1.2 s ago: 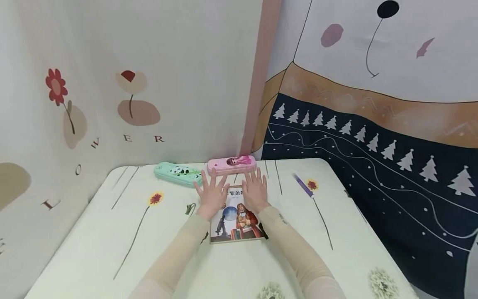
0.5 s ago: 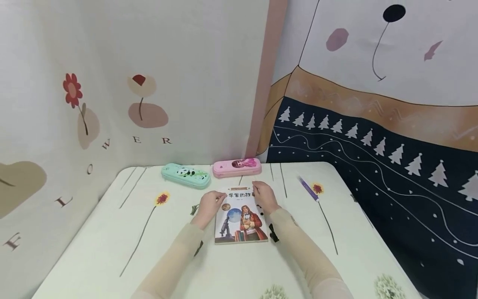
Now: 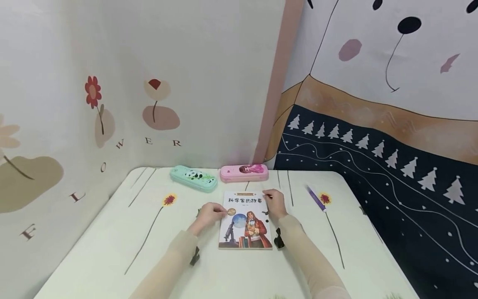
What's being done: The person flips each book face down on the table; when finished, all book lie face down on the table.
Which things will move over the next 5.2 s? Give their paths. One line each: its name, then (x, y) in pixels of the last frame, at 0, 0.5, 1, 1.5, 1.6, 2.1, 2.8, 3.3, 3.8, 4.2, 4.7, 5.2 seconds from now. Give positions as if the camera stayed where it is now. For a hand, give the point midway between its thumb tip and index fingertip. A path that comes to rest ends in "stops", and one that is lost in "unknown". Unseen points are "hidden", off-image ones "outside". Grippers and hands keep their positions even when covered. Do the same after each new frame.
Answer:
illustrated white paperback book: (246, 219) (246, 219) (246, 219) (246, 219) (246, 219) (245, 218) (247, 217) (249, 211) (245, 194) (245, 200) (244, 215) (244, 218)
left hand: (219, 214) (214, 223) (211, 240) (213, 248) (214, 246) (215, 246) (215, 235) (213, 210) (206, 177) (208, 171) (213, 187) (210, 194)
right hand: (257, 193) (260, 194) (259, 192) (258, 192) (258, 192) (258, 191) (260, 190) (265, 196) (268, 211) (270, 227) (267, 236) (268, 237)

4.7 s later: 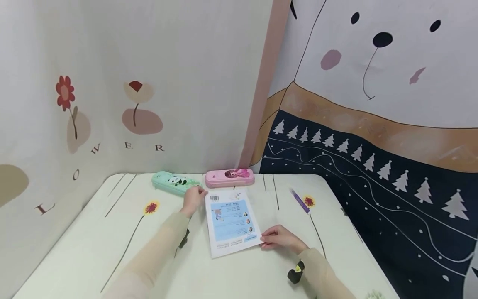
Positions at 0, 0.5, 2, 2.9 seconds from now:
right hand: (255, 241) (256, 242) (255, 245) (253, 250)

